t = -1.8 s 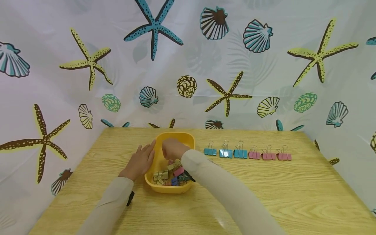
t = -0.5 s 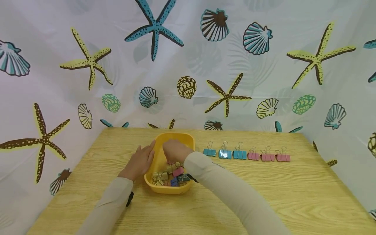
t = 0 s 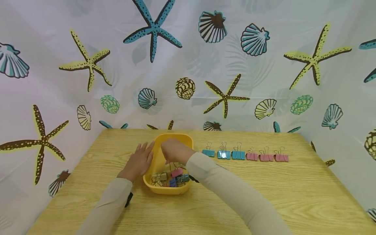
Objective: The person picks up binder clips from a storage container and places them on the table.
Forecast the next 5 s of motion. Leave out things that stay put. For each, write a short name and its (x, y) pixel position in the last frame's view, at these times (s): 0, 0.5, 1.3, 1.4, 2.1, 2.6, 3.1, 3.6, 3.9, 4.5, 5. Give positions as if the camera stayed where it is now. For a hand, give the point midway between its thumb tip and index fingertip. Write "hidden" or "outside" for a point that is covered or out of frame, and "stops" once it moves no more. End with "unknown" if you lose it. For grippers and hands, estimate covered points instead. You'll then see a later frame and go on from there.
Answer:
large yellow binder clip: (170, 167) (175, 162) (209, 159) (211, 163) (226, 167) stops
right hand: (169, 160) (176, 153) (205, 149) (208, 151) (223, 156) (224, 156) (222, 155) (222, 154) (219, 152) (178, 151) (164, 150)

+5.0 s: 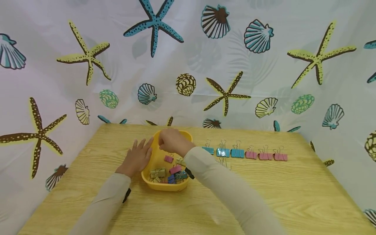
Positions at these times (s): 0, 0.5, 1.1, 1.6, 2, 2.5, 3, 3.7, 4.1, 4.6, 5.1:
small pink binder clip: (169, 159) (169, 159) (167, 161) (167, 161) (164, 160) (168, 156) (184, 149) (212, 155) (230, 161) (237, 165) (237, 167)
right hand: (163, 147) (171, 150) (171, 149) (170, 149) (169, 148) (173, 143) (185, 141) (212, 146) (229, 152) (235, 156) (234, 158)

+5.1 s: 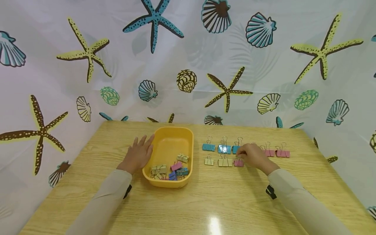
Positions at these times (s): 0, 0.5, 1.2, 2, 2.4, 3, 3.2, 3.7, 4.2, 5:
right hand: (236, 154) (235, 154) (228, 147) (159, 149) (155, 160) (153, 158) (154, 159) (157, 157) (159, 152) (159, 157)

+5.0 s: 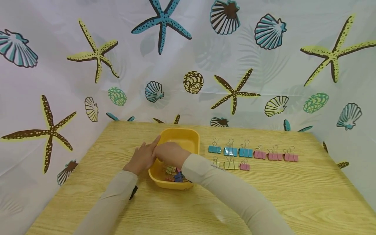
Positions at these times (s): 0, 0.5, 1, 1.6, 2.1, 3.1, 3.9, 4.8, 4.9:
small yellow binder clip: hidden hidden hidden hidden (171, 166) (239, 161) (257, 167) stops
right hand: (165, 159) (164, 164) (164, 161) (165, 163) (173, 157) (234, 153) (254, 158) stops

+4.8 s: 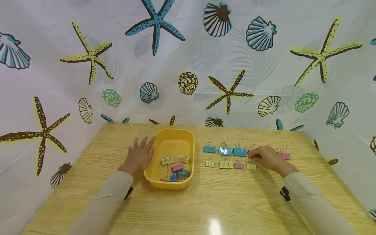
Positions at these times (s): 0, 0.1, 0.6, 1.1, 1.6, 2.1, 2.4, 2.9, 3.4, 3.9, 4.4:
right hand: (248, 157) (248, 156) (229, 148) (173, 146) (162, 162) (157, 156) (157, 157) (163, 162) (161, 165) (164, 165) (166, 158)

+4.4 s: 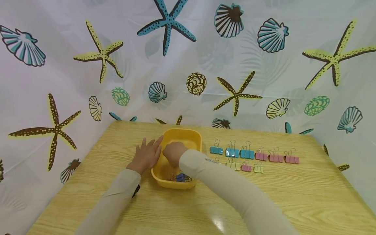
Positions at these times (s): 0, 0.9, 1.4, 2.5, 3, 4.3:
large yellow binder clip: hidden (174, 160) (175, 157) (218, 160) (257, 167) (274, 173)
right hand: (173, 158) (178, 148) (178, 145) (219, 148) (256, 152) (272, 157)

